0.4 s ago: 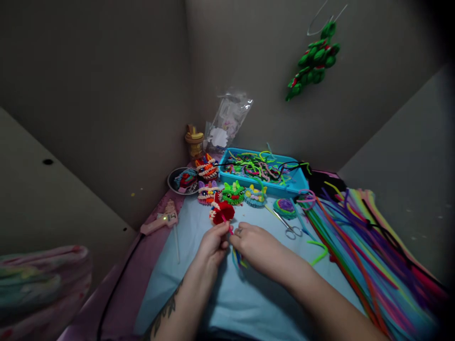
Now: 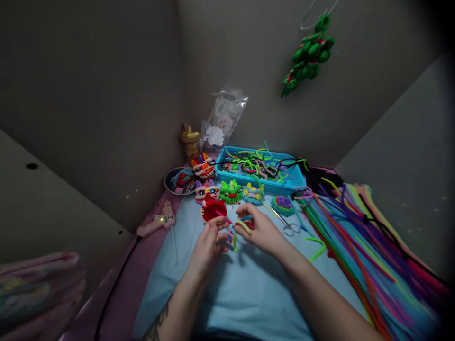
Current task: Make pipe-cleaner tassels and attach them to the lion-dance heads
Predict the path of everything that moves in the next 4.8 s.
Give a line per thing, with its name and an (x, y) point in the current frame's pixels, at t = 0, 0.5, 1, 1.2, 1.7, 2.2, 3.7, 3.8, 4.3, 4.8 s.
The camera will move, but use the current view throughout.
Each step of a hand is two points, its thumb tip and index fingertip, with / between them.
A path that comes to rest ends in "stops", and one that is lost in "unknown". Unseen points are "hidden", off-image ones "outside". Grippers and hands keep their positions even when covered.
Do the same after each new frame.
left hand: (223, 224)/(225, 220) (229, 234)/(229, 228) (221, 231)/(225, 228) (222, 232)/(228, 227) (224, 230)/(229, 225) (223, 228)/(221, 216) (223, 225)/(220, 222) (224, 227)/(222, 224) (225, 230)/(225, 228) (222, 223)/(220, 224)
right hand: (236, 228)/(236, 217) (255, 240)/(238, 219) (243, 230)/(239, 229) (236, 232)/(228, 226) (235, 232)/(229, 223) (238, 229)/(231, 222) (242, 232)/(239, 219) (236, 235)/(235, 220) (240, 224)/(241, 217) (228, 243)/(232, 247)

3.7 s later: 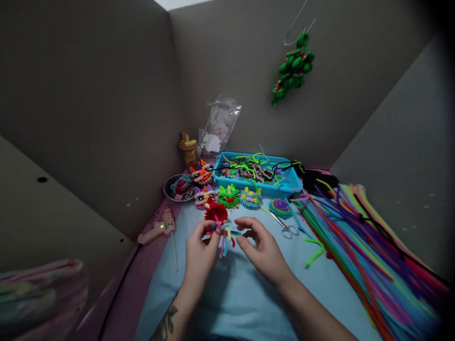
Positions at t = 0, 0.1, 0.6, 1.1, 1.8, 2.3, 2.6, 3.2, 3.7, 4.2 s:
left hand: (220, 229)/(218, 226) (222, 231)/(219, 228) (223, 234)/(223, 232) (219, 227)/(218, 228) (225, 229)/(217, 228) (224, 229)/(214, 226) (224, 228)/(213, 226) (224, 229)/(213, 227) (223, 233)/(210, 228) (221, 241)/(210, 235)
right hand: (239, 235)/(235, 222) (233, 239)/(231, 224) (237, 227)/(237, 221) (226, 246)/(230, 251) (221, 254)/(225, 267) (224, 246)/(231, 256) (221, 255)/(228, 256) (220, 252)/(223, 259) (230, 242)/(232, 251) (236, 225)/(235, 222)

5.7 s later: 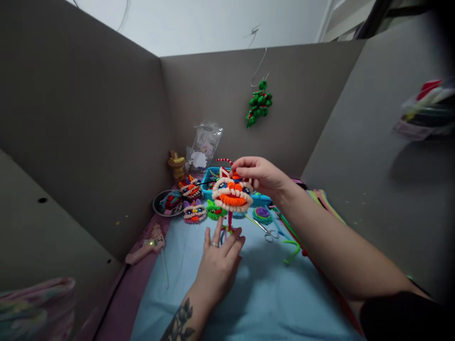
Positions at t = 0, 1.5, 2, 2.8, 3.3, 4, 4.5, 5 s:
orange and cream pipe-cleaner lion head with multicolored tassel: (232, 192) (244, 177) (238, 184) (238, 193) (238, 188) (236, 153) (237, 164) (230, 173)
left hand: (234, 254)/(244, 243) (240, 201)/(240, 204) (235, 199)/(242, 200) (240, 212)/(239, 212) (243, 199)/(244, 191) (232, 187)/(231, 171) (239, 187)/(243, 179) (213, 166)/(214, 162)
right hand: (235, 173)/(233, 169) (244, 156)/(243, 156) (233, 177)/(230, 178) (233, 174)/(235, 175) (238, 169)/(237, 168) (236, 140)/(237, 140) (237, 146)/(237, 147) (230, 162)/(230, 160)

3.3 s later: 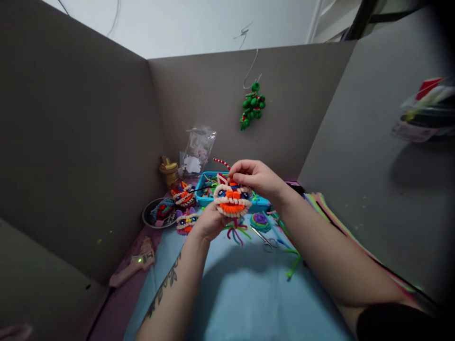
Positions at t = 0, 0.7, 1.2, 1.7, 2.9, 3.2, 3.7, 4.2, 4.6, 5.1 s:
orange and cream pipe-cleaner lion head with multicolored tassel: (232, 199) (229, 160) (230, 172) (223, 182) (220, 148) (221, 146) (223, 149) (239, 162) (237, 204) (218, 207)
left hand: (239, 210)/(240, 201) (227, 196)/(225, 178) (233, 197)/(237, 187) (205, 174)/(207, 169) (226, 97)/(221, 102) (226, 101)/(222, 104) (230, 99)/(225, 104) (246, 108)/(236, 116) (222, 176)/(228, 174) (215, 224)/(212, 198)
right hand: (231, 179)/(231, 177) (229, 146)/(229, 146) (229, 153)/(230, 154) (223, 170)/(223, 168) (236, 225)/(235, 225) (238, 223)/(236, 223) (245, 193)/(238, 193) (235, 183)/(228, 174) (236, 214)/(232, 204) (219, 218)/(212, 219)

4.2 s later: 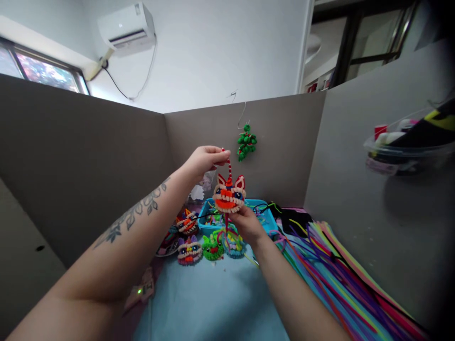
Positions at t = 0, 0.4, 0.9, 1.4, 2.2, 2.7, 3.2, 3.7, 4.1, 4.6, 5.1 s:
orange and cream pipe-cleaner lion head with multicolored tassel: (230, 195) (230, 233) (215, 236) (208, 231) (199, 231) (203, 230) (196, 236) (197, 232) (190, 231) (187, 231) (182, 230)
left hand: (231, 154)/(225, 159) (216, 206)/(223, 204) (210, 253)/(211, 226) (207, 238)/(209, 235) (201, 237)/(203, 225) (205, 241)/(202, 227) (206, 240)/(201, 239) (207, 238)/(199, 231) (204, 236)/(192, 229) (200, 236)/(196, 233) (197, 234)/(191, 232)
right hand: (227, 213)/(223, 204) (228, 243)/(227, 233) (214, 247)/(209, 247) (213, 246)/(205, 242) (214, 248)/(214, 252) (209, 256)/(210, 255) (209, 255)/(212, 255) (215, 255)/(214, 256) (221, 241)/(216, 241) (216, 252)/(214, 243) (208, 255)/(211, 253)

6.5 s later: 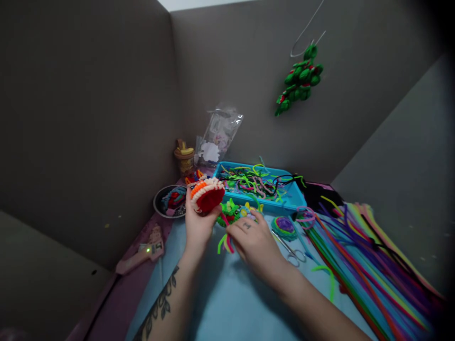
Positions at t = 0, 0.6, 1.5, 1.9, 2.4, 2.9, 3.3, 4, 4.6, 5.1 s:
orange and cream pipe-cleaner lion head with multicolored tassel: (207, 195) (192, 197) (197, 197) (205, 196) (211, 192) (259, 220) (258, 210) (254, 208) (284, 211) (325, 237)
left hand: (223, 207)/(199, 187) (210, 199)/(203, 196) (219, 205)/(207, 198) (222, 208)/(207, 190) (223, 204)/(192, 177) (256, 224)/(224, 180) (264, 232)/(242, 201) (255, 218)/(253, 212) (291, 214)/(285, 208) (333, 240)/(331, 231)
right hand: (234, 235)/(226, 233) (235, 225)/(236, 213) (238, 225)/(242, 225) (233, 238)/(225, 241) (255, 230)/(240, 211) (259, 217)/(257, 208) (261, 210)/(260, 202) (264, 214)/(265, 211) unknown

